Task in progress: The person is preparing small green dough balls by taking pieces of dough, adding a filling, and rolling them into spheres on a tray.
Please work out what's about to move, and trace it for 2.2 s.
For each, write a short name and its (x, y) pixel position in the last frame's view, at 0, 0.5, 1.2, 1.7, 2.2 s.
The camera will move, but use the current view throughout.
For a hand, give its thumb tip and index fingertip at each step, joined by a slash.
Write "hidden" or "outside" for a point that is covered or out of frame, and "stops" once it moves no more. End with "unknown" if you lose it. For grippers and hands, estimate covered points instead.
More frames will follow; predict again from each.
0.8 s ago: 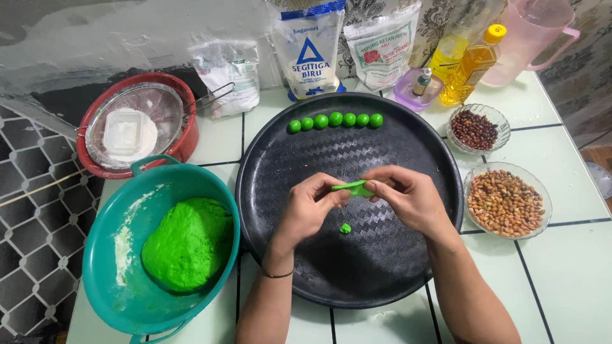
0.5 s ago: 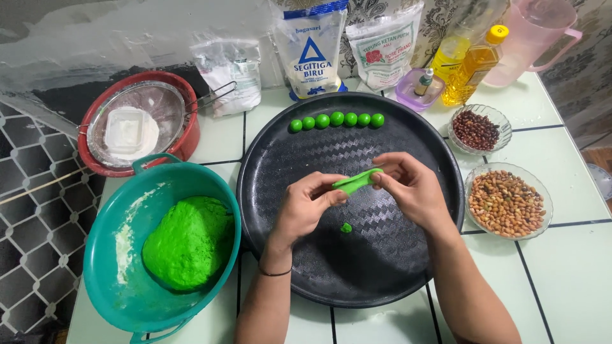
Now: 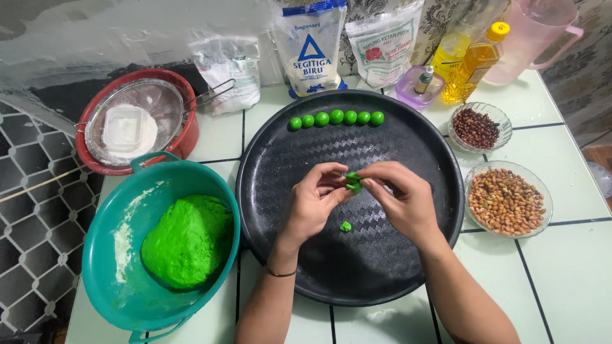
left hand: (350, 189)/(347, 168) (351, 192)/(346, 173) (360, 196)/(353, 178) (352, 189)/(350, 187) (347, 194)/(345, 192)
right hand: (362, 182)/(359, 172) (360, 188)/(355, 171) (364, 193)/(357, 176) (359, 198)/(354, 182) (370, 187)/(365, 172)

